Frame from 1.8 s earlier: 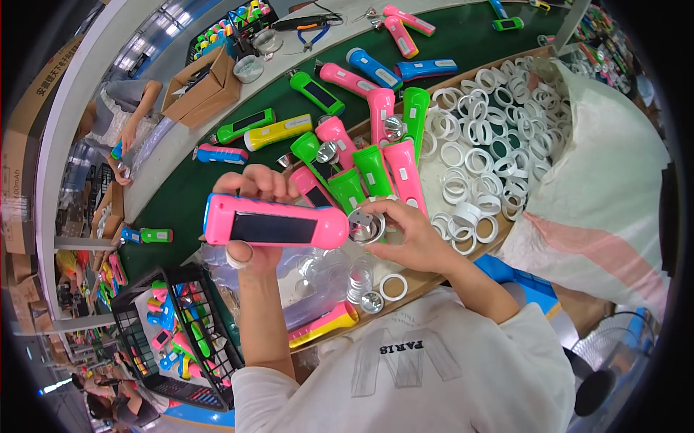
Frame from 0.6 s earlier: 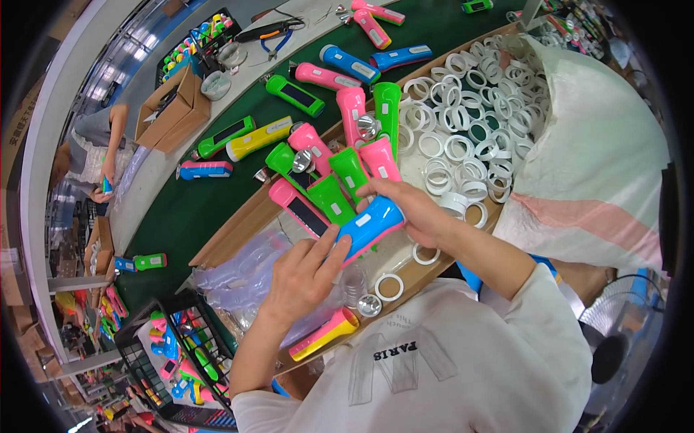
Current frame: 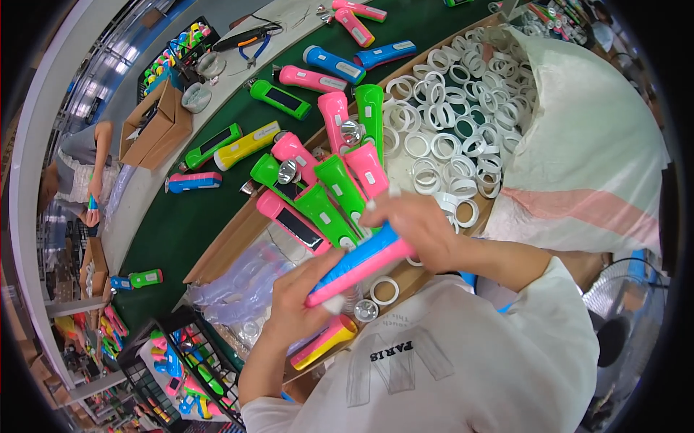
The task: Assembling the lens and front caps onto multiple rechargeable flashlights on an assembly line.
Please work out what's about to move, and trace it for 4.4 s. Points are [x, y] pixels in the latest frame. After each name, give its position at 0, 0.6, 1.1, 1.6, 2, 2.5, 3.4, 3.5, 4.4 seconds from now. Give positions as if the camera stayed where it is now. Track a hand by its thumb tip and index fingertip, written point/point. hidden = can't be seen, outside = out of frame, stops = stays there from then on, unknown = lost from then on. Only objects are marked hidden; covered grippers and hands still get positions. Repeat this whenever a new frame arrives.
pink and blue solar flashlight: [358, 265] [369, 225] [342, 235] [303, 236] [202, 214] [212, 200] [216, 197] [215, 197] [216, 190]
blue and pink flashlight body: [385, 54] [385, 54] [385, 54] [385, 54] [390, 52] [399, 59] [399, 59] [399, 59] [297, 230]
pink and yellow flashlight body: [354, 27] [354, 27] [354, 27] [354, 27] [354, 27] [364, 0] [386, 13] [382, 17] [173, 283]
pink flashlight body: [360, 10] [360, 10] [360, 10] [360, 10] [360, 10] outside [376, 7] [370, 11] hidden
white front cap ring: [397, 208] [402, 196] [358, 185] [296, 186] [195, 190] [199, 175] [202, 175] [201, 174] hidden
left hand: [347, 290]/[343, 255] [346, 265]/[349, 229] [304, 253]/[337, 242] [298, 251]/[310, 235] [215, 232]/[193, 221] [220, 230]/[205, 219] [223, 225]/[213, 215] [224, 224]/[214, 214] [259, 297]/[267, 227]
right hand: [390, 233]/[371, 221] [388, 166]/[370, 189] [376, 170]/[344, 170] [367, 157]/[354, 151] [392, 50]/[402, 39] [365, 28]/[380, 20] [403, 54]/[403, 51] [401, 55]/[400, 52] [240, 204]/[230, 209]

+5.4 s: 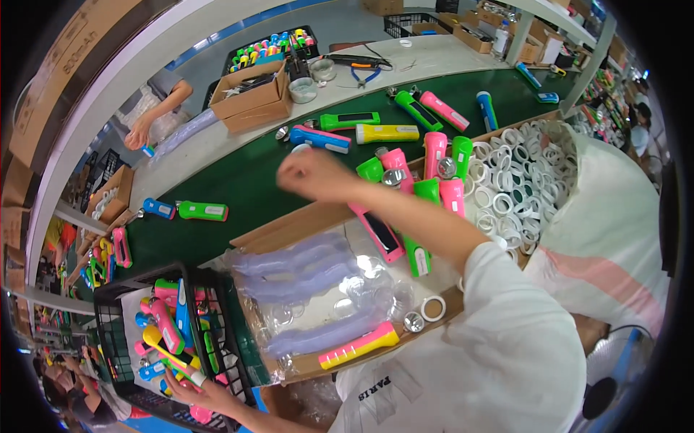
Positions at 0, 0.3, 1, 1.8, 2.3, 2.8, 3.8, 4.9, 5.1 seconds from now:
pink and blue solar flashlight: [377, 231] [377, 231] [377, 231] [377, 231] [377, 231] [377, 231] [377, 231] [364, 219] [356, 243]
pink and green flashlight body: [444, 110] [440, 103] [383, 85] [225, 139] [155, 321] [171, 322] stops
green and blue solar flashlight body: [418, 110] [418, 110] [365, 86] [200, 172] [154, 355] hidden hidden hidden hidden
blue and pink flashlight body: [320, 139] [320, 139] [335, 132] [189, 152] [170, 379] [189, 378] hidden hidden hidden
white front cap ring: [433, 309] [433, 309] [433, 309] [433, 309] [433, 309] [433, 309] [434, 260] [432, 252] [424, 248]
left hand: [184, 371]/[166, 371] [188, 364]/[172, 364] [334, 147]/[323, 135] [252, 194]/[210, 185] [186, 370]/[160, 371] [259, 338]/[246, 325] [395, 264]/[398, 257] [371, 244]/[353, 214] [340, 276]/[328, 240]
right hand: [283, 184]/[284, 181] [437, 119]/[447, 112] [381, 95]/[378, 99] [233, 186]/[235, 170] [166, 361]/[163, 331] [415, 294]/[419, 287] [447, 247]/[430, 251] [448, 237]/[429, 242] [442, 235]/[416, 240]

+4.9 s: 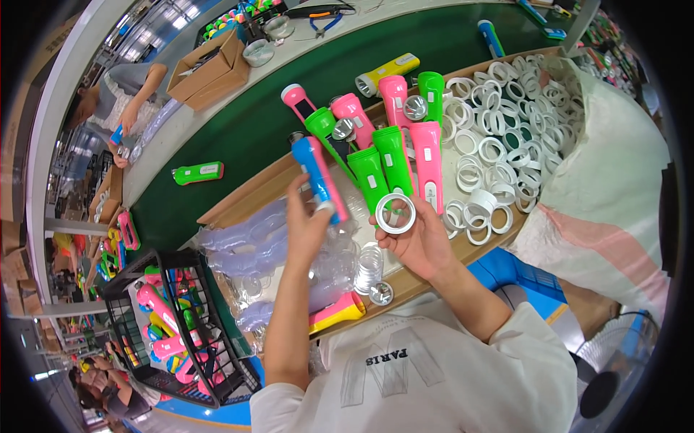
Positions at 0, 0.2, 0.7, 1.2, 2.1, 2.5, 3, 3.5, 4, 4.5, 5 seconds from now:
pink and blue solar flashlight: [320, 180] [298, 210] [340, 252] [354, 264] [364, 263] [365, 307] [355, 248] [362, 264] [388, 295] [298, 176] [332, 69]
white front cap ring: [395, 213] [387, 208] [385, 207] [390, 226] [392, 219] [386, 216] [380, 212] [369, 214] [401, 244] [286, 134] [303, 71]
left hand: [330, 206]/[308, 175] [273, 252]/[270, 211] [314, 297]/[317, 256] [336, 299]/[334, 263] [362, 298]/[355, 263] [369, 338]/[362, 294] [356, 278]/[352, 246] [349, 280]/[361, 258] [379, 337]/[403, 292] [303, 194]/[286, 175] [318, 218]/[322, 189]
right hand: [416, 194]/[391, 202] [407, 191]/[376, 200] [403, 191]/[375, 186] [396, 250]/[378, 205] [396, 225]/[375, 204] [404, 293]/[379, 270] [380, 194]/[360, 196] [379, 203]/[363, 197] [413, 237]/[409, 233] [420, 250]/[433, 234] [427, 267]/[434, 259]

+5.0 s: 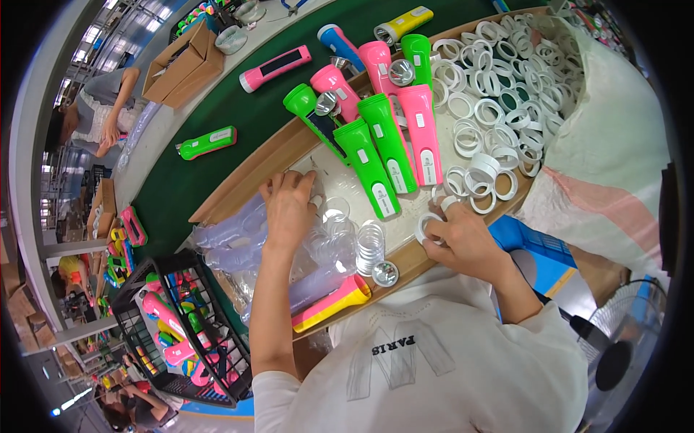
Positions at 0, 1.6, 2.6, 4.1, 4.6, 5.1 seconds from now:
pink and yellow flashlight: [332, 303] [341, 300] [332, 262] [354, 303] [367, 244] [385, 287]
white front cap ring: [432, 229] [389, 222] [370, 229] hidden hidden [394, 215]
left hand: [310, 202]/[310, 172] [322, 323]/[317, 296] [323, 294]/[307, 254] [355, 316]/[350, 281] [371, 265]/[353, 236] [397, 304]/[403, 272]
right hand: [430, 243]/[436, 234] [408, 198]/[391, 220] [387, 207]/[364, 213] [379, 254]/[360, 249] [385, 194]/[370, 190] [401, 227]/[384, 212]

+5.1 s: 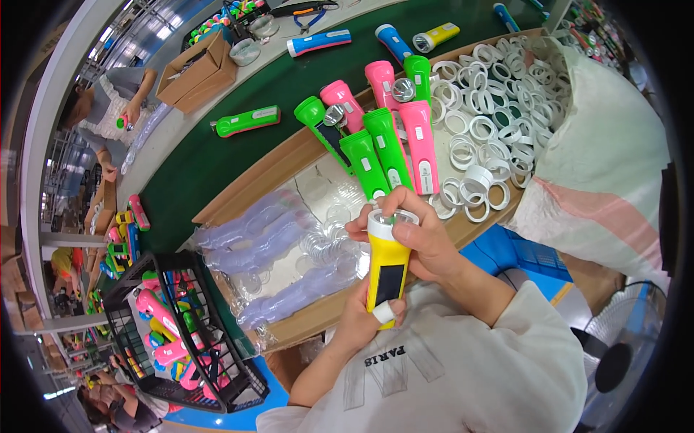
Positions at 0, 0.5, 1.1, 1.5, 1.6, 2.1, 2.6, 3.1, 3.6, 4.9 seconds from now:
pink and yellow flashlight: [388, 268] [377, 260] [378, 211] [364, 167] [367, 169] [379, 212] [256, 122] stops
green and pink flashlight: [365, 163] [365, 163] [365, 163] [365, 163] [365, 163] [365, 163] [365, 163] [365, 163] [366, 173] [350, 296]
white front cap ring: [391, 224] [395, 209] [379, 181] [383, 196] [391, 205] [387, 193] [309, 160] [230, 133] stops
white front cap ring: hidden hidden hidden hidden hidden hidden [440, 204] [396, 206] [430, 191] [378, 261]
left hand: [395, 302]/[399, 275] [394, 275]/[374, 255] [320, 250]/[380, 246] [402, 297]/[403, 260] [399, 315]/[417, 272] [389, 275]/[373, 242] [271, 163]/[272, 153] [329, 202]/[317, 179] [380, 221]/[365, 174] [344, 334]/[349, 288]
right hand: [401, 221]/[385, 211] [388, 214]/[387, 196] [422, 192]/[394, 174] [388, 203]/[380, 191] [405, 208]/[392, 202] [398, 201]/[397, 182] [435, 226]/[443, 212] [412, 189]/[390, 204] [440, 182]/[423, 192] [411, 276]/[378, 244]

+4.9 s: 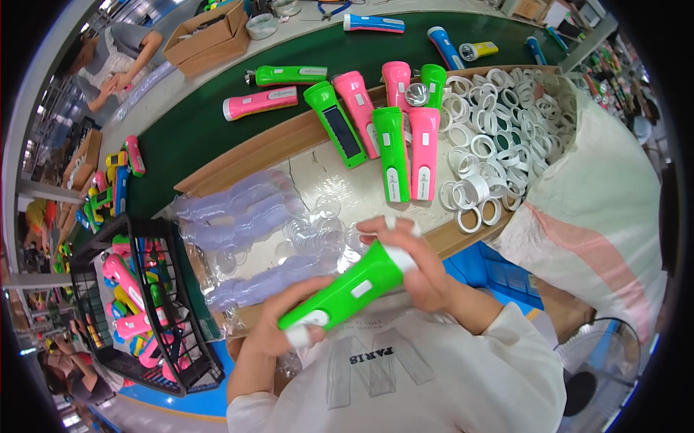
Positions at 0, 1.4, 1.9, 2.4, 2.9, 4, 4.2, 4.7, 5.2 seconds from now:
green and pink flashlight: [347, 289] [358, 233] [360, 250] [353, 72] stops
green and pink flashlight: [391, 154] [391, 154] [391, 154] [391, 154] [391, 154] [331, 246] [339, 271] [284, 260] [295, 268]
white front cap ring: [399, 253] [391, 201] [370, 203] [326, 77] stops
white front cap ring: hidden hidden hidden [451, 198] [408, 206] [394, 206] [385, 211] [374, 222] [363, 234]
left hand: [323, 329]/[334, 281] [346, 265]/[338, 228] [349, 276]/[360, 257] [302, 172]/[298, 151] [355, 213]/[343, 184] [279, 302]/[287, 249] [288, 317]/[301, 272] [221, 268]/[267, 255] [258, 298]/[268, 268]
right hand: [405, 277]/[375, 239] [395, 176]/[368, 187] [393, 190]/[368, 179] [450, 217]/[462, 202] [400, 228]/[409, 195] [385, 232]/[403, 175] [379, 238]/[393, 180] [368, 255]/[375, 194] [365, 258]/[360, 214]

